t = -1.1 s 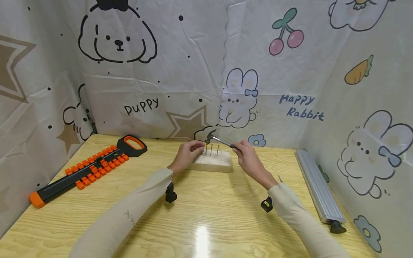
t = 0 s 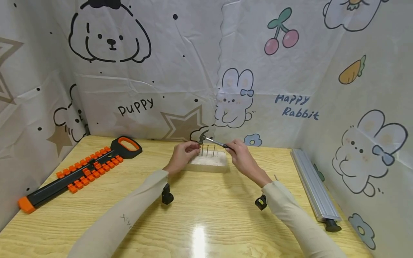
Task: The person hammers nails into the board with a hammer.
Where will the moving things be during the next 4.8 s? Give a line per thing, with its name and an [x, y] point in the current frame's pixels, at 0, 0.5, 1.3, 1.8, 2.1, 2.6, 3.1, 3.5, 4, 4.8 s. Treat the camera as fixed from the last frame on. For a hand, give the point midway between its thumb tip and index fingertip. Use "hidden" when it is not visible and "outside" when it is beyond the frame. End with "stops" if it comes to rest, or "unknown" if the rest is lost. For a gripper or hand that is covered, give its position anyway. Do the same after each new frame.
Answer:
small claw hammer: [214, 141] [214, 132] [212, 142] [212, 142] [216, 131] [213, 138] stops
right hand: [224, 148] [223, 142] [222, 148] [222, 147] [225, 139] [224, 145] stops

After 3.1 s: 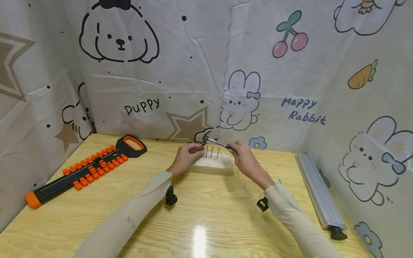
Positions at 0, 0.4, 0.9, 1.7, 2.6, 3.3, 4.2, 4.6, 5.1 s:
small claw hammer: [217, 143] [215, 143] [216, 143] [216, 142] [216, 144] [218, 144] [221, 142] [229, 138] [244, 149]
right hand: [226, 148] [225, 149] [226, 148] [226, 149] [226, 150] [228, 150] [229, 149] [236, 149] [247, 157]

